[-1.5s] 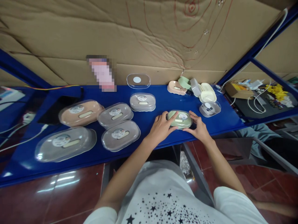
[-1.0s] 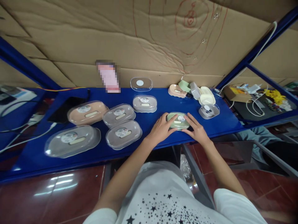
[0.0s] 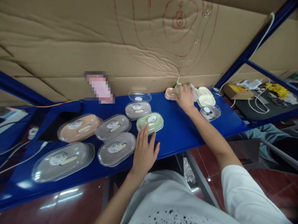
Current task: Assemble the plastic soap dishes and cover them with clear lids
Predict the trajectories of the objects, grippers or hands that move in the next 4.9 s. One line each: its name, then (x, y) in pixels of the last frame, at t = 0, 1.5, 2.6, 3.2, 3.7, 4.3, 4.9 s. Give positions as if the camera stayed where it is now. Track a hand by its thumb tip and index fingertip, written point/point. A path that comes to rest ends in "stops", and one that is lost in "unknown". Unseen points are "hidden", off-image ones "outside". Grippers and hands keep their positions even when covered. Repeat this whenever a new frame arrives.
green soap dish with clear lid: (150, 123) (143, 125) stops
grey slotted soap dish: (193, 92) (164, 141) (160, 138) (174, 132) (163, 143) (160, 143) (164, 146)
clear lid with sticker: (140, 97) (140, 97) (140, 97) (140, 97) (141, 96) (156, 105) (162, 143)
cream soap dish tray: hidden hidden (167, 117) (174, 132) hidden hidden hidden
left hand: (157, 142)/(156, 133) (161, 152)/(160, 148) (156, 151)/(154, 146) (172, 144)/(172, 140) (156, 156)/(159, 150) (160, 157)/(157, 150) (164, 157)/(163, 143)
right hand: (175, 93)/(177, 88) (178, 109)/(180, 101) (172, 124)/(167, 122) (183, 142)/(178, 132) (151, 102)/(150, 101) (162, 108)/(162, 109) (171, 146)/(167, 130)

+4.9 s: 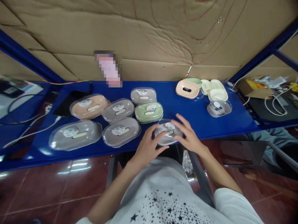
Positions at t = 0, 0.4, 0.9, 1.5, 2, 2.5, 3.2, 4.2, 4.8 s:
grey slotted soap dish: (168, 134) (167, 135) (167, 134) (168, 134) (184, 112) (159, 85) stops
clear lid with sticker: (168, 129) (167, 132) (167, 132) (168, 132) (184, 110) (159, 83) stops
peach slotted soap dish: (187, 89) (187, 89) (187, 89) (187, 89) (187, 89) (190, 90) (184, 138) (178, 124) (182, 115)
green slotted soap dish: (195, 82) (195, 82) (195, 82) (195, 82) (195, 82) (195, 82) (191, 85) (198, 105) (198, 105)
clear lid with sticker: (219, 106) (219, 106) (219, 106) (219, 106) (219, 106) (219, 106) (219, 106) (222, 106) (197, 91)
grey soap dish with clear lid: (122, 132) (122, 132) (122, 132) (122, 132) (122, 132) (121, 131) (135, 120) stops
left hand: (166, 145)/(167, 131) (164, 146)/(165, 128) (162, 147)/(166, 134) (164, 147)/(167, 137) (147, 143)/(152, 136) (143, 141)/(144, 135) (181, 155)/(179, 143) (172, 138)/(176, 136) (172, 137)/(176, 124)
right hand: (174, 135)/(172, 119) (174, 146)/(165, 136) (178, 145)/(175, 134) (177, 146)/(174, 135) (186, 123)/(187, 111) (188, 102)/(186, 97) (189, 91)/(187, 85) (215, 114)/(213, 112) (200, 92)/(202, 85)

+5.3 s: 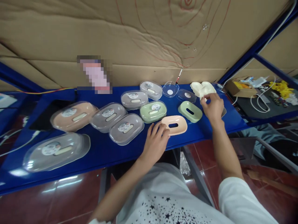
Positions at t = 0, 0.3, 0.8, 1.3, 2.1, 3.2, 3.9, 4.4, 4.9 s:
peach slotted soap dish: (174, 125) (154, 131) (171, 132) (164, 138) (163, 136) (173, 97) stops
green slotted soap dish: (190, 111) (190, 111) (190, 111) (190, 111) (190, 111) (198, 105) (160, 137) (158, 131) (163, 128)
clear lid with sticker: (170, 90) (170, 90) (170, 90) (171, 91) (164, 133) (173, 95) stops
cream soap dish tray: (208, 94) (183, 127) (171, 133) hidden hidden hidden hidden hidden hidden
cream soap dish tray: (197, 88) (197, 88) (197, 88) (197, 88) (197, 88) (197, 88) (197, 88) (185, 122) (165, 132)
left hand: (169, 137)/(170, 133) (146, 149)/(144, 145) (165, 144)/(166, 140) (156, 150)/(157, 148) (158, 147)/(163, 138) (156, 150)/(164, 139) (159, 150)/(162, 144) (153, 146)/(157, 139) (156, 143)/(161, 136)
right hand: (203, 100)/(203, 99) (171, 136)/(173, 135) (177, 144)/(173, 134) (169, 97)/(170, 94) (177, 139)/(174, 127) (186, 112)/(191, 100) (199, 101)/(201, 94) (184, 132)/(185, 132) (176, 138)/(176, 126)

